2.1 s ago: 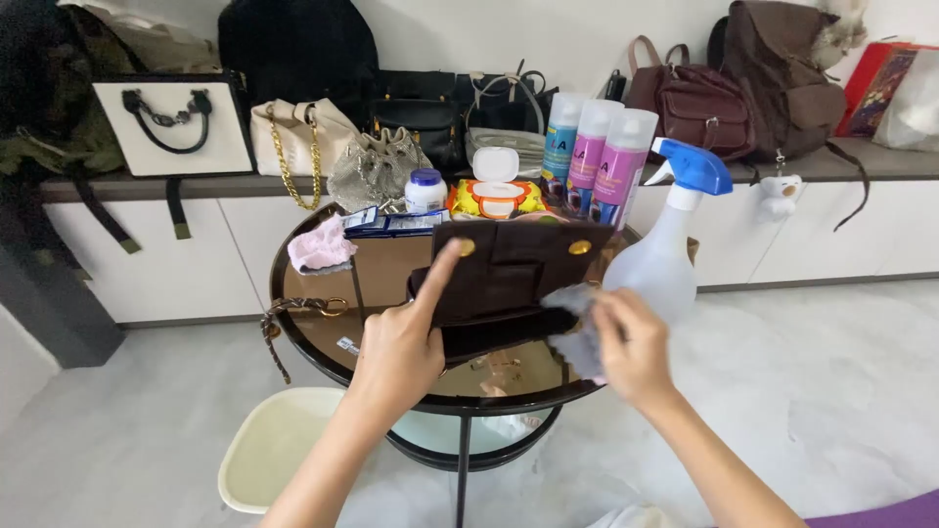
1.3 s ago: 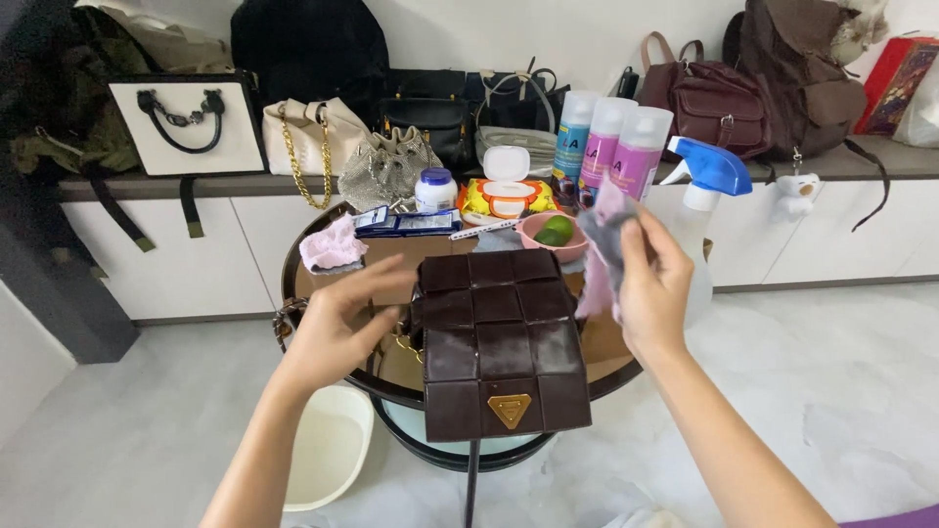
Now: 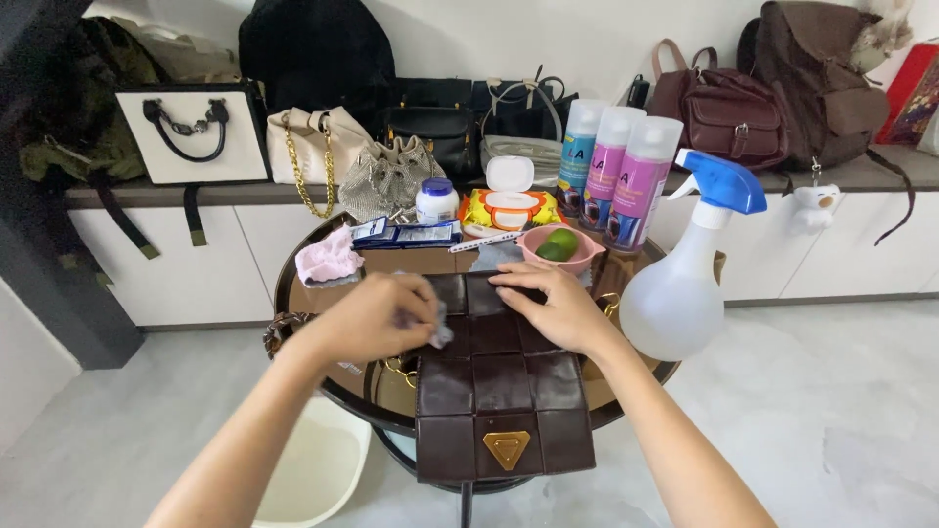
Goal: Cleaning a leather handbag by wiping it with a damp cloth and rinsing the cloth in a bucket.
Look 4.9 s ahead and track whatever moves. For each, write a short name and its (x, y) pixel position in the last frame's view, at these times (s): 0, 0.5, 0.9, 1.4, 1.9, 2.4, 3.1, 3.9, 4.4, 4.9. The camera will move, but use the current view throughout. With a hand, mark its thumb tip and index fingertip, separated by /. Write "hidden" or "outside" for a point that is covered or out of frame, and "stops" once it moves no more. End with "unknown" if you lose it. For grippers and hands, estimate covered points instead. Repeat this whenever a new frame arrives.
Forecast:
gray and pink cleaning cloth: (430, 315) (457, 306) (465, 315) (430, 337) (392, 361) hidden hidden (393, 340) (467, 307) (505, 401)
left hand: (430, 333)/(441, 333) (442, 312)/(450, 309) (446, 314)/(456, 323) (436, 311)/(448, 324) (446, 319)/(453, 312) (452, 302)/(458, 297) (448, 306)/(455, 308) (450, 305)/(456, 297) (455, 317)/(476, 312) (458, 413)/(480, 427)
right hand: (504, 290)/(489, 280) (504, 291)/(486, 282) (501, 297)/(488, 288) (505, 297)/(489, 284) (504, 302)/(490, 281) (489, 320)/(477, 271) (494, 322)/(468, 297) (496, 326)/(473, 300) (497, 324)/(477, 297) (521, 287)/(481, 279)

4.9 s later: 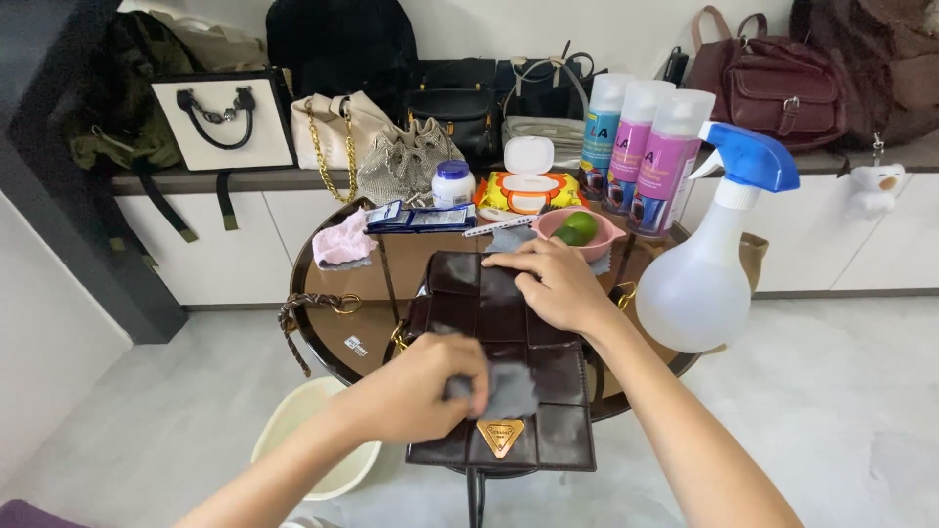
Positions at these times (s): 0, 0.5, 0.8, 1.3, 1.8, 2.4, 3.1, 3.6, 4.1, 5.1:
dark brown woven leather handbag: (499, 356) (503, 361) (500, 364) (503, 365) (509, 367) (512, 368) (509, 365) (508, 321) (480, 236) (479, 238)
gray and pink cleaning cloth: (499, 392) (519, 330) (512, 355) (548, 333) (531, 315) (470, 320) (332, 425) (354, 305) (407, 195) (384, 237)
left hand: (451, 402)/(471, 417) (506, 342)/(524, 338) (488, 372)/(498, 370) (502, 343)/(555, 338) (490, 327)/(543, 333) (429, 319)/(492, 295) (348, 410)/(389, 415) (451, 348)/(471, 338) (406, 141)/(416, 184) (392, 250)/(385, 206)
right hand: (525, 273)/(485, 266) (536, 262)/(505, 231) (533, 254)/(504, 224) (547, 228)/(517, 204) (556, 228)/(521, 206) (546, 232)/(511, 215) (552, 239)/(537, 226) (619, 282)/(562, 267) (534, 194)/(520, 184) (504, 217)/(517, 215)

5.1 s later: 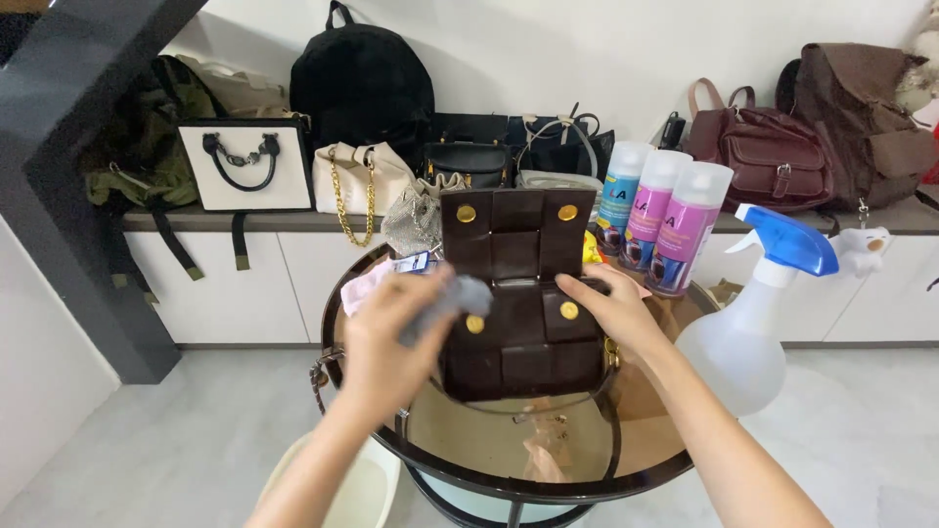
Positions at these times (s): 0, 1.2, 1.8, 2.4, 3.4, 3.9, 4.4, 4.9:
dark brown woven leather handbag: (521, 298) (532, 315) (520, 307) (519, 337) (537, 364) (521, 361) (527, 358) (530, 355)
gray and pink cleaning cloth: (448, 304) (441, 319) (536, 318) (462, 351) (501, 348) (518, 357) (457, 371) (464, 415)
left hand: (453, 315)/(452, 274) (479, 307)/(473, 300) (553, 324)/(554, 309) (515, 357)/(521, 347) (544, 359)/(555, 359) (544, 414)/(539, 365) (550, 431)/(518, 379) (532, 420)/(532, 373)
right hand: (549, 280)/(557, 276) (567, 289)/(567, 297) (602, 293)/(580, 331) (588, 290)/(572, 288) (571, 298)/(578, 312) (546, 420)/(543, 329) stops

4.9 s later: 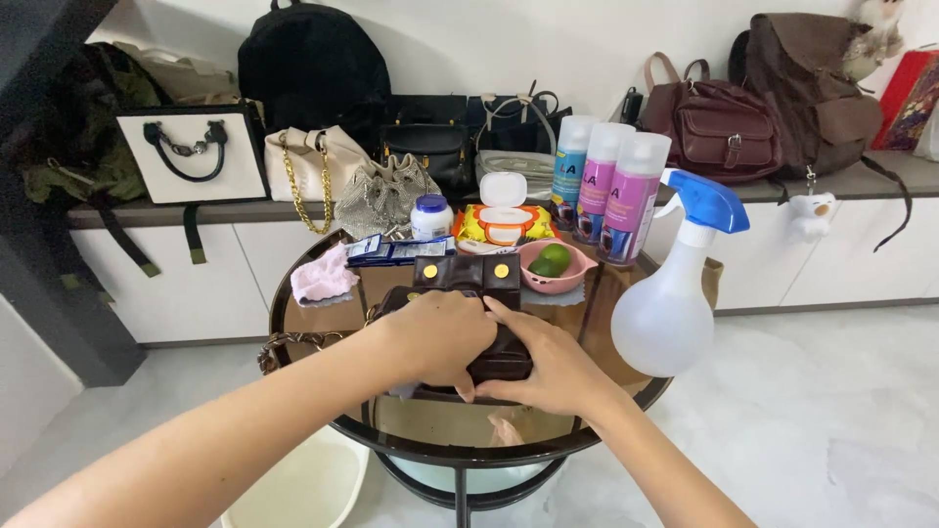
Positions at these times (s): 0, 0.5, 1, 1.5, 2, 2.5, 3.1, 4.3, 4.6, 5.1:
dark brown woven leather handbag: (462, 326) (452, 335) (456, 329) (459, 342) (466, 343) (463, 348) (456, 342) (463, 367) (463, 367) (463, 356)
gray and pink cleaning cloth: (403, 389) (403, 321) (397, 354) (357, 351) (405, 322) (416, 327) (356, 334) (402, 307) (435, 301) (357, 298)
left hand: (470, 389)/(471, 344) (458, 277)/(467, 250) (481, 363)/(462, 363) (377, 348)/(373, 335) (443, 238)/(444, 226) (543, 294)/(493, 313) (393, 245)/(392, 313) (397, 231)/(391, 229) (413, 288)/(413, 276) (382, 280)/(386, 299)
right hand: (481, 395)/(486, 297) (477, 398)/(483, 304) (476, 397)/(480, 309) (577, 349)/(560, 340) (538, 332)/(524, 333) (522, 301)/(513, 307) (540, 293)/(529, 296) (428, 254)/(418, 262) (453, 236)/(454, 237) (471, 303)/(515, 317)

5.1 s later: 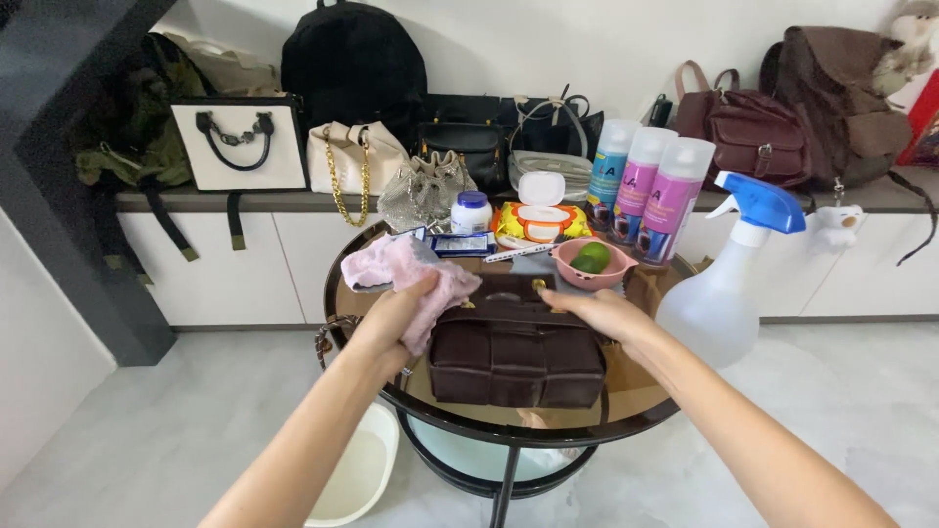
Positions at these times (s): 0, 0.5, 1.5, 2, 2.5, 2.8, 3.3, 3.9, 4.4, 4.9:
dark brown woven leather handbag: (516, 340) (525, 200) (542, 187) (546, 197) (542, 197) (528, 202) (533, 246) (523, 287) (530, 298) (538, 310)
gray and pink cleaning cloth: (418, 282) (347, 243) (500, 321) (442, 315) (444, 288) (519, 329) (459, 380) (330, 315) (361, 279) (449, 281)
braided brown strap with gold clasps: (326, 333) (326, 333) (326, 333) (326, 333) (326, 333) (326, 333) (326, 333) (327, 346) (388, 317) (466, 300)
left hand: (446, 265)/(442, 285) (365, 238)/(354, 242) (532, 350)/(535, 319) (482, 324)/(467, 300) (475, 313)/(482, 306) (574, 357)/(557, 320) (482, 394)/(491, 379) (353, 321)/(339, 305) (399, 251)/(400, 265) (482, 219)/(494, 233)
right hand: (526, 290)/(560, 307) (584, 162)/(584, 146) (597, 150)/(603, 123) (600, 166)/(605, 142) (592, 170)/(597, 145) (577, 175)/(584, 150) (577, 222)/(579, 198) (560, 256)/(562, 235) (566, 263)/(564, 252) (572, 274)/(573, 272)

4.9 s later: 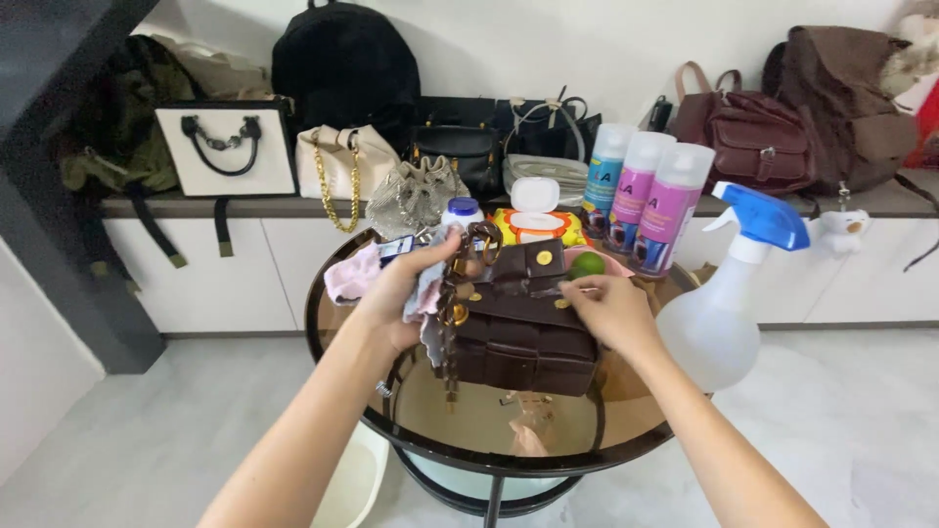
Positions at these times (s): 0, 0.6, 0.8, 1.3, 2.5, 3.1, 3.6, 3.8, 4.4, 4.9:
gray and pink cleaning cloth: (428, 298) (531, 312) (592, 349) (602, 339) (403, 291) (356, 266) (367, 296) (365, 318) (366, 310) (374, 270)
braided brown strap with gold clasps: (449, 315) (552, 325) (653, 298) (753, 334) (651, 281) (650, 290) stops
left hand: (462, 232)/(478, 246) (576, 268)/(575, 277) (654, 351)/(654, 342) (634, 334)/(639, 332) (420, 250)/(432, 261) (335, 240)/(352, 228) (369, 262)/(376, 254) (333, 308)/(352, 280) (374, 272)/(380, 267) (352, 237)/(349, 183)
right hand: (561, 288)/(563, 285) (643, 236)/(630, 238) (693, 205)/(683, 231) (898, 143)/(855, 176) (646, 246)/(633, 250) (906, 223)/(913, 204) (556, 265)/(538, 259) (560, 238)/(546, 228) (543, 246)/(534, 233) (423, 271)/(432, 262)

